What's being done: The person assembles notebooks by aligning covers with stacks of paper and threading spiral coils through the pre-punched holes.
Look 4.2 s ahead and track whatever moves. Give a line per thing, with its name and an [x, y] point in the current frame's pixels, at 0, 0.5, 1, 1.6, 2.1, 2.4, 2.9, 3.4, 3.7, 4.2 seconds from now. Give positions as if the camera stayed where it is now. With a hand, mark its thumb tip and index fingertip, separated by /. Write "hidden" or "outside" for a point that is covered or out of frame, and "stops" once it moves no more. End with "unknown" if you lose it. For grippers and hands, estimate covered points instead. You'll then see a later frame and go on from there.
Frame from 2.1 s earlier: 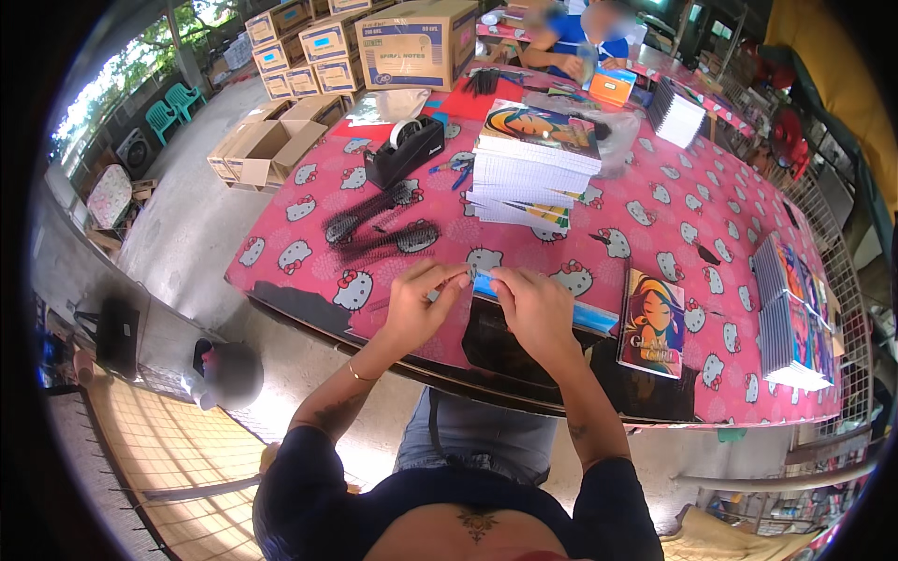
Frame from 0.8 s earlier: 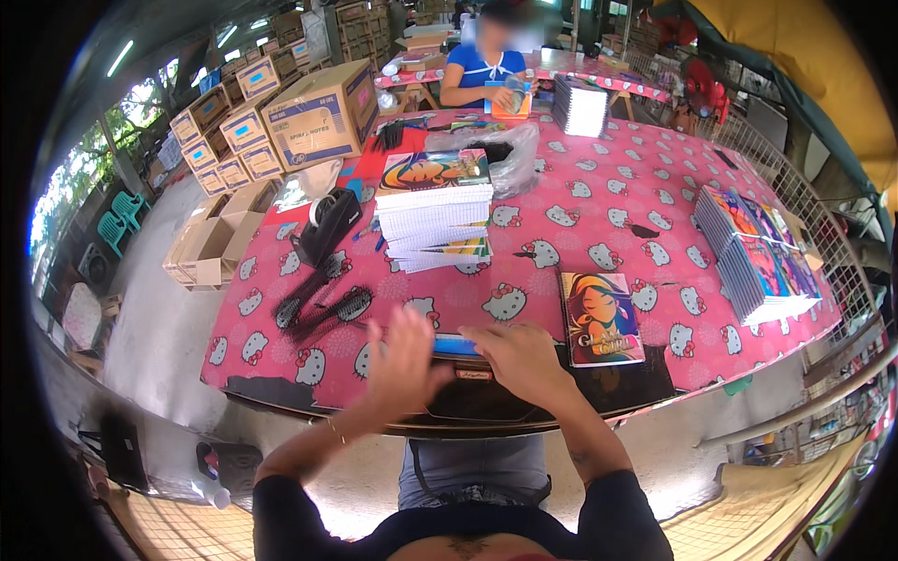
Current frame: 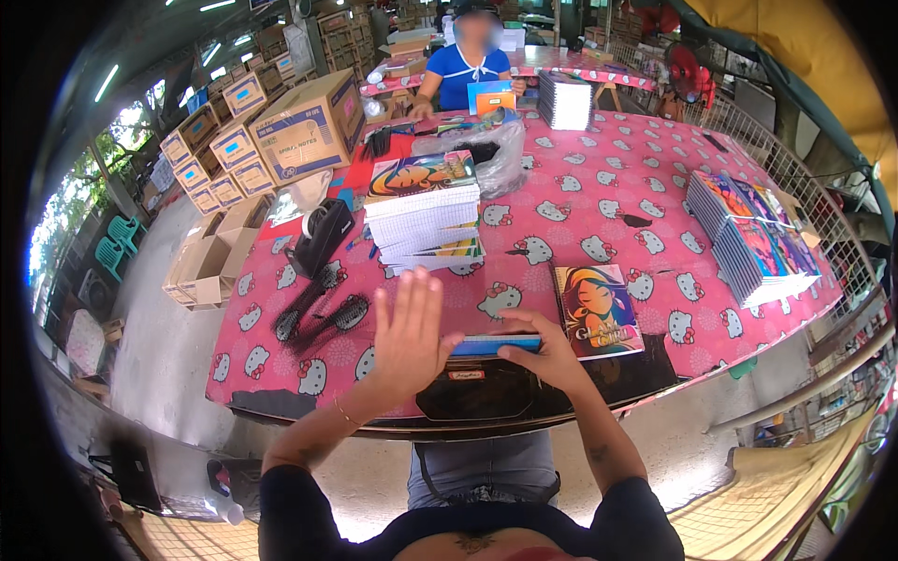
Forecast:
notebook with illustrated cover and blue back: [474, 345] [463, 347] [423, 346] [418, 345] [400, 344] [400, 342] [395, 341] [604, 280] [597, 310] [600, 311]
black spiral coil: hidden [423, 335] [413, 338] [417, 337] [424, 337] [424, 337] [419, 337] [648, 267] [632, 305] [637, 307]
left hand: [456, 338]/[433, 285] [466, 370]/[455, 312] [474, 364]/[454, 309] [487, 390]/[478, 334] [473, 349]/[468, 338] [474, 352]/[470, 337] [458, 351]/[463, 336] [406, 237]/[411, 227] [397, 232]/[397, 223] [401, 209]/[400, 195]
right hand: [499, 354]/[499, 312] [487, 356]/[488, 326] [471, 360]/[464, 345] [472, 356]/[465, 341] [496, 343]/[490, 332] [494, 338]/[495, 334] [482, 352]/[487, 333] [632, 287]/[646, 257] [623, 317]/[634, 294] [627, 318]/[637, 296]

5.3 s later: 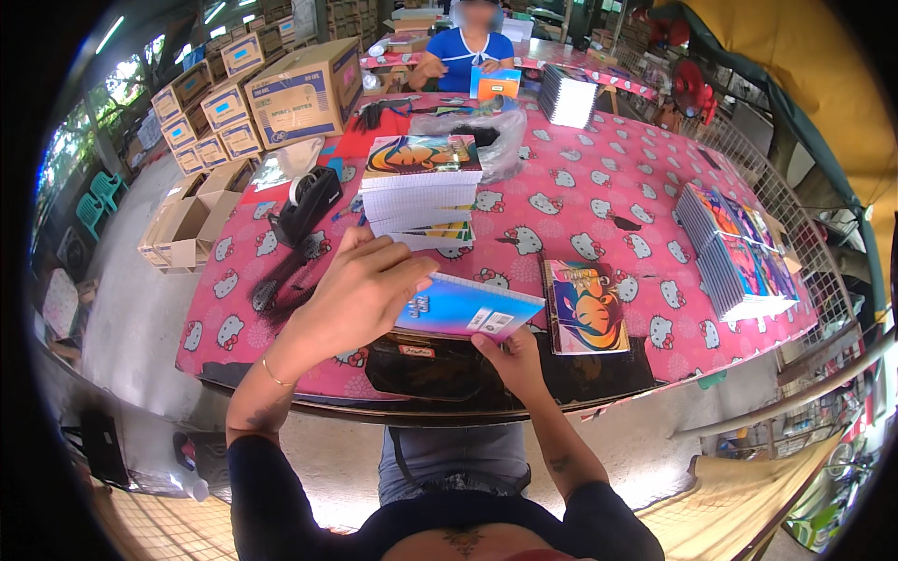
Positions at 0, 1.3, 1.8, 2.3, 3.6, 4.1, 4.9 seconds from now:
notebook with illustrated cover and blue back: [460, 306] [473, 331] [475, 331] [474, 330] [448, 327] [444, 327] [436, 327]
black spiral coil: hidden [342, 323] [348, 331] [345, 324] [356, 308] stops
left hand: [415, 286]/[427, 269] [358, 322]/[356, 302] [366, 335]/[366, 320] [365, 326]/[367, 318] [378, 299]/[381, 318] [380, 302]/[380, 312] [426, 360]/[397, 307]
right hand: [474, 339]/[477, 321] [390, 334]/[388, 309] [394, 322]/[398, 316] [392, 319]/[395, 314] [413, 326]/[407, 315] [414, 321]/[408, 312] [449, 330]/[441, 314]

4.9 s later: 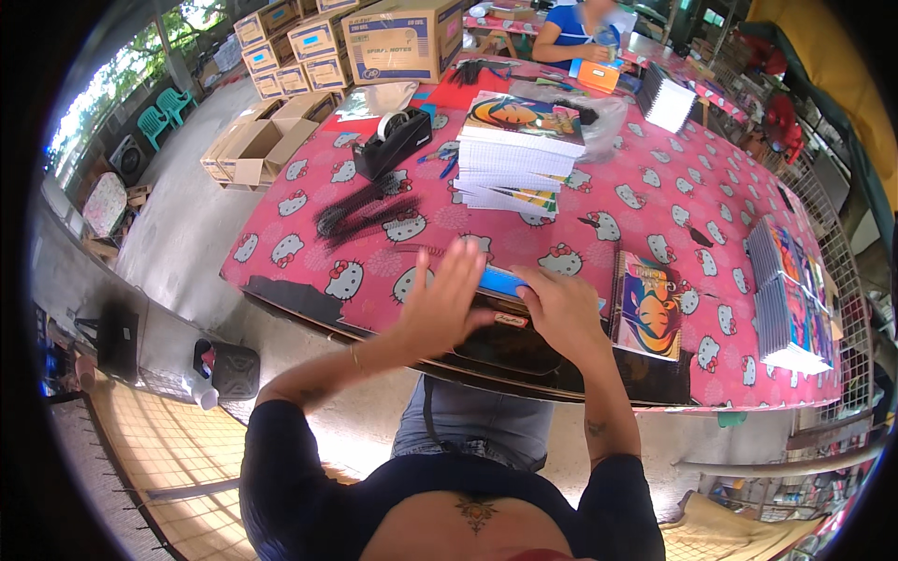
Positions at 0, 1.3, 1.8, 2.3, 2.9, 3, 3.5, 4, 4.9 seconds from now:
notebook with illustrated cover and blue back: [514, 286] [511, 287] [513, 289] [495, 278] [475, 268] [475, 269] [589, 283] [652, 304] [650, 303]
notebook with illustrated cover and blue back: [525, 118] [525, 118] [525, 118] [525, 118] [525, 118] [525, 118] [525, 118] [533, 118] [577, 279]
black spiral coil: [438, 254] [487, 271] [496, 276] [493, 265] [499, 269] [499, 269] [611, 260] [619, 295] [623, 291]
left hand: [490, 318]/[475, 258] [501, 362]/[520, 314] [532, 352]/[553, 293] [544, 325]/[551, 266] [553, 301]/[553, 290] [549, 305]/[551, 291] [552, 192]/[567, 171] [492, 133]/[498, 121] [552, 232]/[562, 222]
right hand: [523, 293]/[519, 275] [543, 295]/[565, 275] [553, 307]/[562, 279] [539, 308]/[536, 296] [568, 302]/[561, 288] [568, 303]/[564, 295] [625, 321]/[633, 294] [611, 350]/[634, 319] [569, 322]/[576, 309]

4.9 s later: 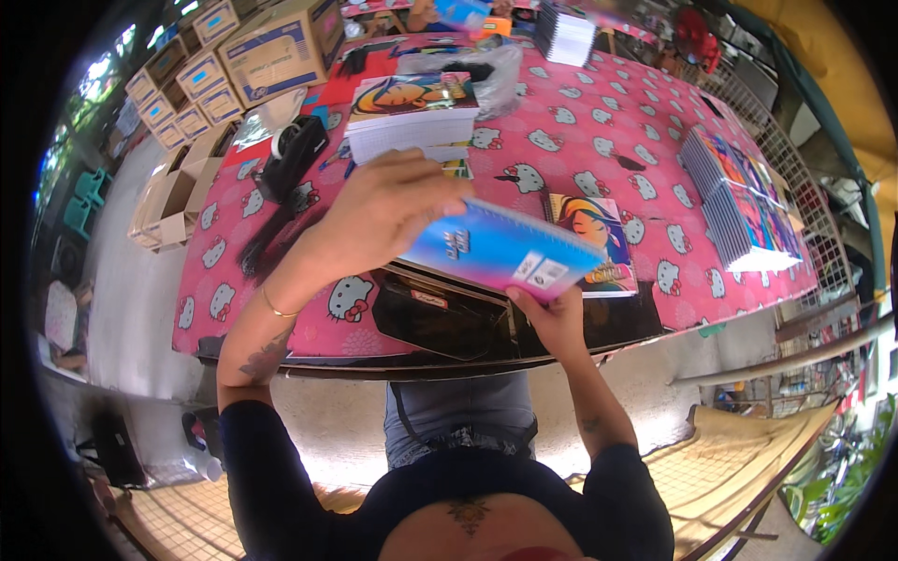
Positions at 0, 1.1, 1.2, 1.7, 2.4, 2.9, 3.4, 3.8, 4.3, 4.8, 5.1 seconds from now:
notebook with illustrated cover and blue back: [498, 247] [445, 258] [445, 258] [458, 257] [434, 256] [449, 263] [456, 264] [466, 267] [445, 261] [422, 258] [420, 263]
black spiral coil: hidden [279, 239] [286, 245] [348, 265] [344, 268] [378, 263] [387, 260] [417, 260] [393, 253] [411, 250] [423, 255]
left hand: [451, 209]/[460, 194] [306, 226]/[302, 212] [315, 225]/[310, 212] [374, 262]/[370, 248] [431, 297]/[389, 244] [434, 306]/[411, 246] [451, 319]/[438, 262] [466, 307]/[460, 243] [473, 308]/[467, 249] [489, 301]/[482, 239] [489, 318]/[487, 258]
right hand: [508, 290]/[512, 274] [483, 265]/[500, 220] [464, 269]/[473, 229] [405, 252]/[407, 244] [423, 251]/[421, 243] [462, 262]/[452, 249] [459, 266]/[449, 245] [504, 273]/[512, 233] [493, 276]/[491, 256] [490, 277]/[484, 268] [490, 278]/[483, 266]

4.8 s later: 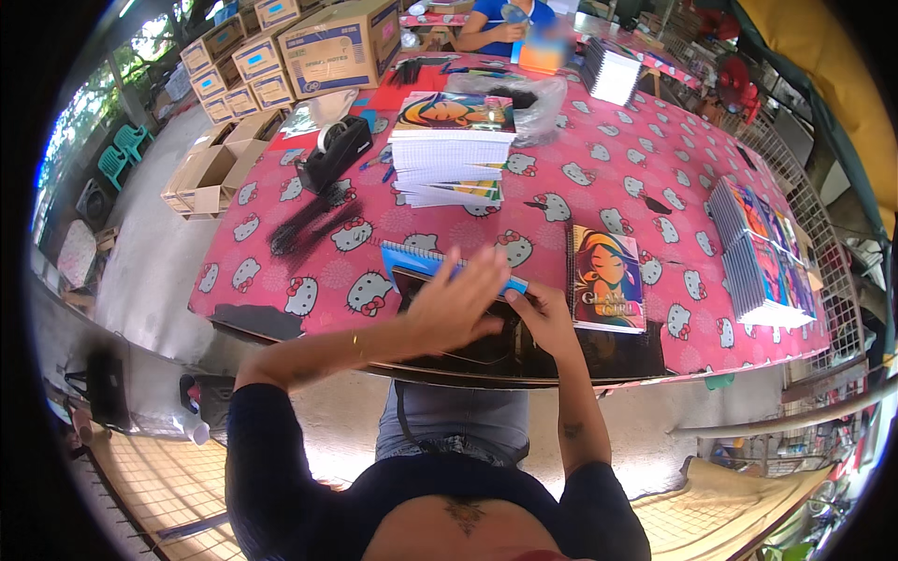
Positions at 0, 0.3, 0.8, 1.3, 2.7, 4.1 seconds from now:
notebook with illustrated cover and blue back: [446, 268] [445, 272] [426, 269] [621, 242] [609, 278] [609, 278]
notebook with illustrated cover and blue back: [455, 112] [455, 112] [455, 112] [455, 112] [472, 283] [497, 279]
black spiral coil: [438, 257] [447, 263] [441, 264] [679, 287] [645, 282] [645, 282]
left hand: [502, 318]/[505, 257] [499, 334]/[507, 276] [502, 289]/[502, 275] [519, 196]/[526, 163] [444, 288]/[442, 247] [403, 274]/[401, 266]
right hand: [507, 296]/[503, 286] [507, 296]/[503, 285] [523, 282]/[522, 276] [630, 287]/[648, 264] [504, 303]/[530, 264] [429, 269]/[434, 263]

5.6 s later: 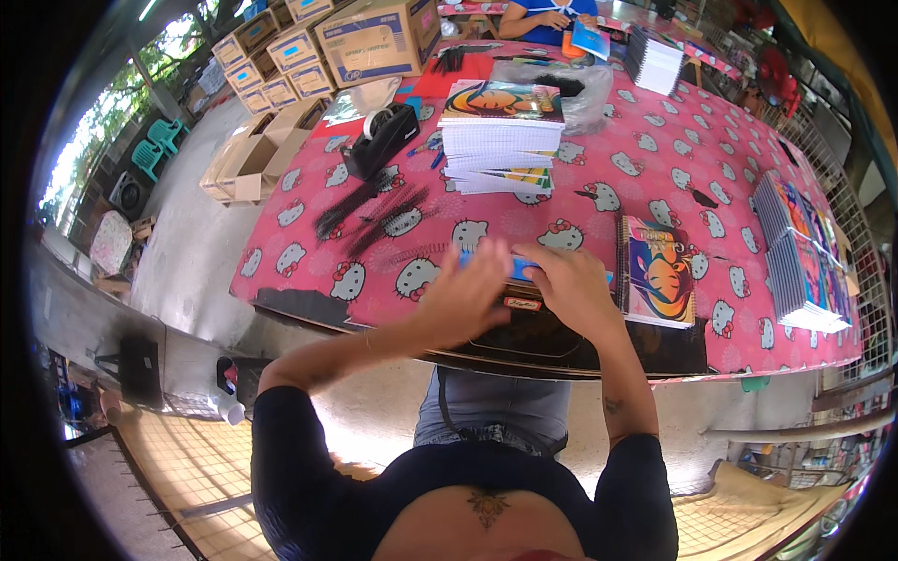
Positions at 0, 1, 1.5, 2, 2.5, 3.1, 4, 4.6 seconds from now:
notebook with illustrated cover and blue back: [525, 268] [524, 273] [516, 271] [514, 269] [503, 265] [528, 272] [670, 270] [668, 268]
notebook with illustrated cover and blue back: [504, 102] [504, 102] [504, 102] [504, 102] [504, 102] [504, 102] [534, 97] [567, 269]
black spiral coil: [438, 251] [484, 257] [476, 257] [497, 257] [507, 258] [517, 259] [635, 263] [631, 254]
left hand: [506, 321]/[509, 261] [525, 324]/[529, 259] [531, 329]/[539, 273] [547, 319]/[560, 257] [567, 310]/[571, 260] [565, 288]/[579, 271] [496, 104]/[501, 92] [535, 249]/[551, 225]
right hand: [530, 272]/[522, 250] [556, 285]/[570, 269] [552, 287]/[568, 265] [557, 292]/[552, 279] [563, 293]/[562, 272] [578, 288]/[581, 274] [624, 309]/[656, 267] [562, 298]/[570, 282]

